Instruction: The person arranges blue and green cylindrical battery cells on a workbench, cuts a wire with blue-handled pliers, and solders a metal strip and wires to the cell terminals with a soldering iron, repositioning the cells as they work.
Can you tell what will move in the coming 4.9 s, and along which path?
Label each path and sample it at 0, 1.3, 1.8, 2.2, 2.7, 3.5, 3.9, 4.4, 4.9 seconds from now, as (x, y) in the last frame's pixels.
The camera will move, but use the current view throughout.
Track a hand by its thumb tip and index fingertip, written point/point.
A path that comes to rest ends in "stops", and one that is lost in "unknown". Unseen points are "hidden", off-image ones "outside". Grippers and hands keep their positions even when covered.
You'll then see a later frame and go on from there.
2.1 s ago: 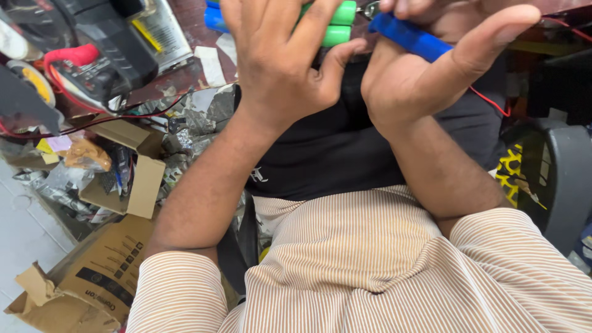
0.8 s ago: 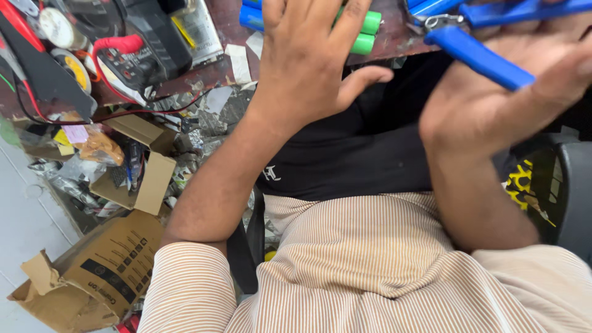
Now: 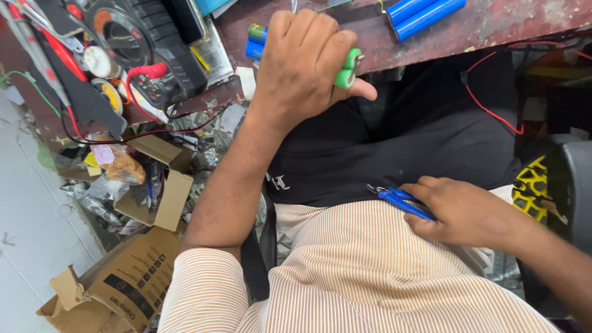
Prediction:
blue-handled cutting pliers: (400, 199) (360, 85) (359, 88) (362, 90) (372, 88) (485, 40) (513, 16) (576, 2) outside
pack of blue and green battery cells: (302, 57) (270, 55) (275, 55) (280, 54) (276, 57) (283, 54) (285, 52) (284, 48) (293, 41)
left hand: (377, 92)/(346, 42) (328, 53)/(311, 44) (330, 50)/(321, 40) (334, 52)/(324, 43) (331, 54)/(317, 50) (351, 80)/(323, 30) (356, 79)/(323, 34) (339, 67)/(322, 25) (346, 57)/(332, 10)
right hand: (408, 221)/(404, 191) (345, 105)/(348, 46) (336, 110)/(358, 51) (336, 111)/(366, 76) (360, 100)/(362, 93) (519, 14)/(441, 15) outside/(483, 23) (530, 43)/(542, 11) (508, 33)/outside

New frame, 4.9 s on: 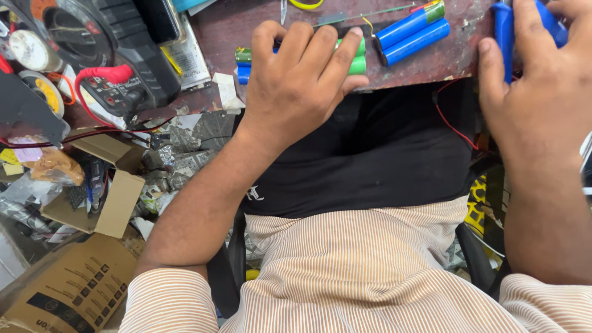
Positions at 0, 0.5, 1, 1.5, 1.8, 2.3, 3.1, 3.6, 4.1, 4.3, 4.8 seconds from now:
blue-handled cutting pliers: (509, 28) (520, 19) stops
pack of blue and green battery cells: (301, 63) (305, 51) (313, 39) (313, 37) (311, 35) (310, 36) (311, 39) (309, 39) stops
pair of blue battery cells: (413, 33) (415, 21) (413, 13) (413, 7) (411, 4) (410, 4) (413, 6) (410, 8) (406, 9) stops
thin green circuit board strip: (356, 17) (356, 17) (357, 8) (345, 5) stops
left hand: (354, 83)/(346, 36) (354, 72)/(349, 21) (362, 49)/(356, 4) (361, 48)/(355, 5) (355, 47)/outside (360, 51)/(360, 0) (362, 49)/outside (361, 52)/(359, 5) (357, 53)/(352, 6) (361, 53)/(350, 6) (362, 53)/(353, 9)
right hand: (499, 72)/(526, 24) (411, 55)/(410, 22) (397, 52)/(399, 14) (396, 44)/(406, 1) (394, 44)/outside (394, 44)/(408, 0) (391, 44)/outside (392, 45)/(408, 1) (390, 45)/(406, 1) (391, 45)/(405, 4) (389, 45)/(401, 4)

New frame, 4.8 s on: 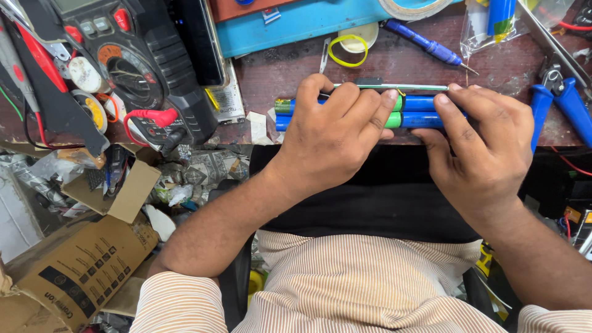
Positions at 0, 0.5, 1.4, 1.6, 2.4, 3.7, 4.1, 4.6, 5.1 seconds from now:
pack of blue and green battery cells: (339, 113) (340, 113) (349, 122) (348, 123) (333, 130) (335, 126) (335, 125) (330, 128) (327, 125)
pair of blue battery cells: (437, 111) (438, 111) (446, 102) (443, 103) (440, 111) (448, 106) stops
left hand: (392, 131)/(389, 93) (389, 131)/(390, 94) (393, 147)/(390, 113) (388, 154)/(389, 118) (382, 161)/(375, 123) (377, 164)/(378, 118) (385, 154)/(387, 113) (378, 155)/(386, 118) (374, 157)/(380, 120)
right hand: (420, 123)/(436, 98) (420, 123)/(438, 98) (407, 149)/(408, 136) (416, 141)/(409, 135) (409, 136)/(398, 134) (413, 150)/(420, 143) (430, 142)/(433, 138) unknown

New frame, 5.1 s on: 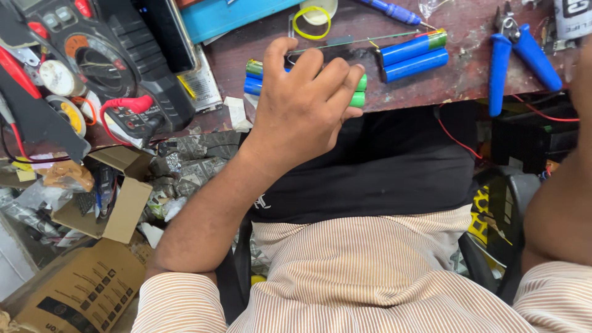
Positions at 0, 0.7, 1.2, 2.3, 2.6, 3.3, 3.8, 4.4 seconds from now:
metal tweezers: hidden (448, 104) (406, 95) (429, 118) (403, 123) (472, 72) (476, 71) (460, 56)
left hand: (354, 110)/(354, 71) (354, 109)/(350, 70) (352, 107)/(348, 71) (350, 106)/(347, 73) (352, 105)/(349, 71) (363, 101)/(357, 47) (390, 89)/(388, 36) (389, 83)/(383, 36)

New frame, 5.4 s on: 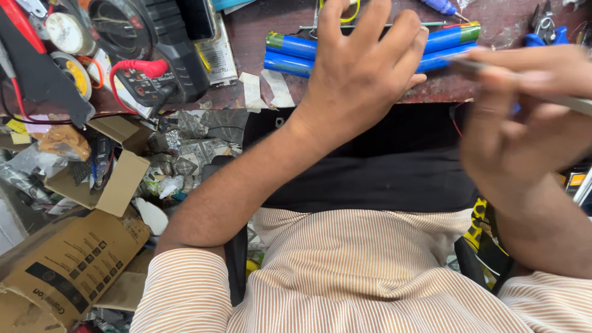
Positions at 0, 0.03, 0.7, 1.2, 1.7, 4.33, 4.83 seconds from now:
pack of blue and green battery cells: (326, 63) (325, 63) (331, 75) (331, 75) (330, 76) (313, 64) (313, 64)
pair of blue battery cells: (444, 47) (444, 47) (445, 62) (439, 67) (443, 52) (435, 62) (433, 64)
metal tweezers: (527, 85) (533, 80) (576, 29) outside outside hidden hidden
left hand: (415, 80)/(415, 31) (415, 78)/(416, 28) (410, 198)/(420, 185) (362, 179)/(361, 171) (421, 123)/(426, 69) (411, 80)/(407, 44) (411, 80)/(409, 44)
right hand: (475, 69)/(500, 59) (489, 70)/(513, 58) (572, 52)/(589, 40) (434, 111)/(445, 63) (458, 87)/(466, 67) unknown

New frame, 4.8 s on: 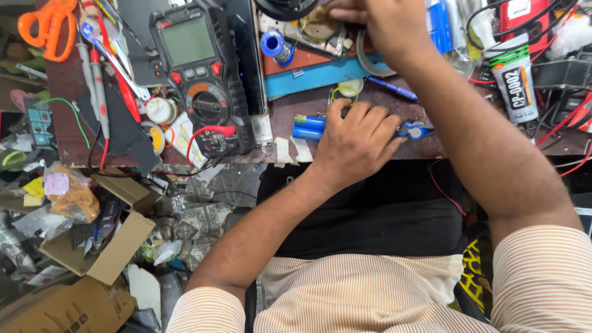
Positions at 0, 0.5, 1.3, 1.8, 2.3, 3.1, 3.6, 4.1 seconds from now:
metal tweezers: hidden (449, 66) (475, 109) (472, 110) (469, 116) (462, 118) (459, 119) (467, 123)

